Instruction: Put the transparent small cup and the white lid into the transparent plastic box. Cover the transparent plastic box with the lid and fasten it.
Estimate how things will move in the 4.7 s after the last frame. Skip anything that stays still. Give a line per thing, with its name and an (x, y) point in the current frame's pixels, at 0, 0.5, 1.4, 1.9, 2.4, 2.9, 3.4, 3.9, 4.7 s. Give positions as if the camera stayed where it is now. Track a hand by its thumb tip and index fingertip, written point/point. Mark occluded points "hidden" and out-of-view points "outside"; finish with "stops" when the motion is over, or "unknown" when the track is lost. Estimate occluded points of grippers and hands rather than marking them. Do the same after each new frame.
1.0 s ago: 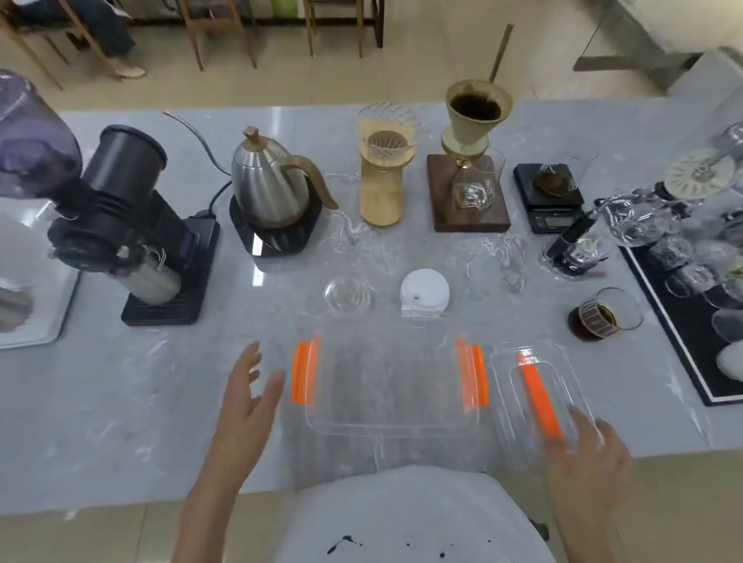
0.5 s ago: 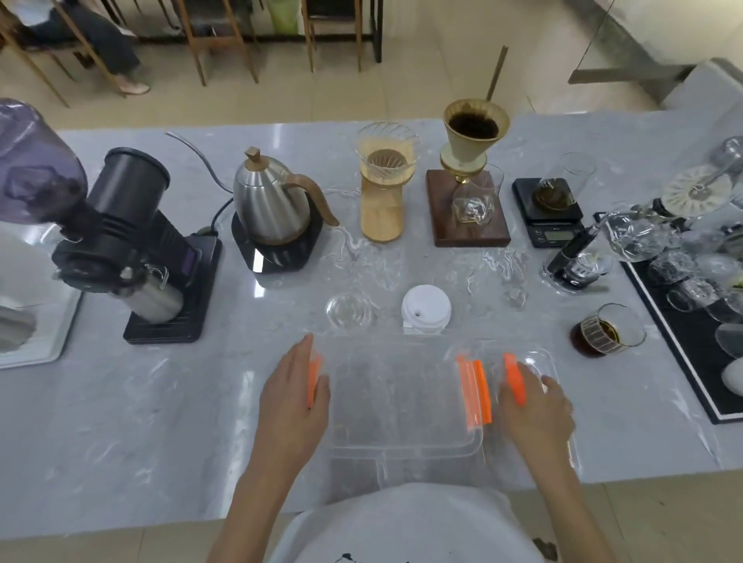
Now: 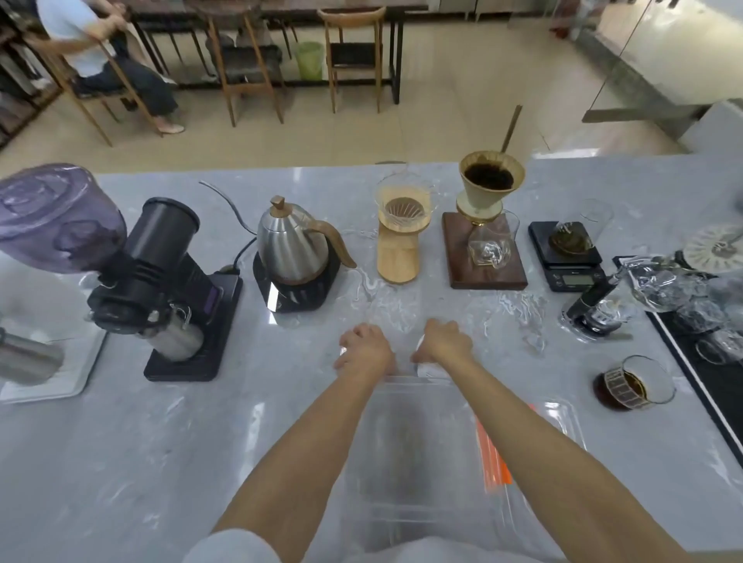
small transparent cup: (360, 356) (363, 338) (367, 396) (370, 436) (372, 437) (373, 445) stops
white round cup lid: (431, 360) (445, 346) (414, 448) (425, 441) (426, 441) (431, 445) stops
transparent box lid with orange handle: (546, 453) (546, 453) (546, 453) (546, 453) (546, 453) (546, 453) (546, 453) (549, 470) (429, 438)
left hand: (383, 358)/(362, 329) (386, 355)/(361, 318) (397, 462)/(381, 408) (408, 462)/(387, 458) (391, 450)/(386, 448) (335, 450)/(329, 406) (330, 450)/(326, 404) (333, 442)/(324, 405) (326, 420)/(326, 410)
right hand: (408, 357)/(432, 326) (423, 341)/(433, 319) (407, 470)/(407, 426) (412, 460)/(406, 445) (409, 463)/(406, 444) (483, 439)/(482, 402) (576, 502)/(577, 542) (572, 543)/(559, 556) (507, 428)/(501, 390)

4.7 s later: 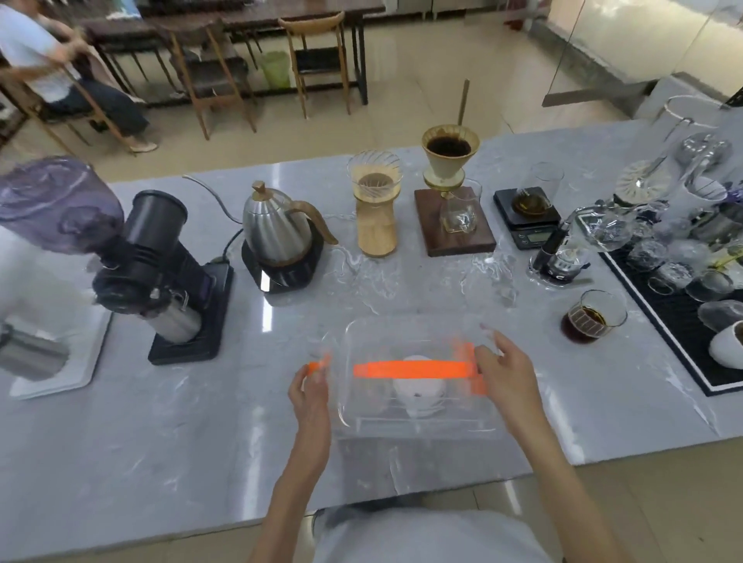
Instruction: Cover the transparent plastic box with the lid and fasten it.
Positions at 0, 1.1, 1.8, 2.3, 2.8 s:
small transparent cup: (369, 389) (369, 389) (369, 389) (369, 388) (365, 293)
white round cup lid: (419, 384) (419, 384) (419, 384) (419, 380) (403, 290)
transparent plastic box with orange latches: (404, 382) (397, 381) (398, 380) (398, 378) (385, 277)
transparent box lid with orange handle: (414, 370) (394, 368) (394, 368) (393, 366) (382, 267)
left hand: (322, 369)/(322, 366) (330, 379)/(318, 349) (329, 376)/(320, 348) (356, 422)/(324, 377) (352, 298)/(327, 262)
right hand: (480, 350)/(474, 324) (458, 343)/(456, 324) (462, 346)/(468, 342) (454, 411)/(454, 371) (432, 292)/(440, 274)

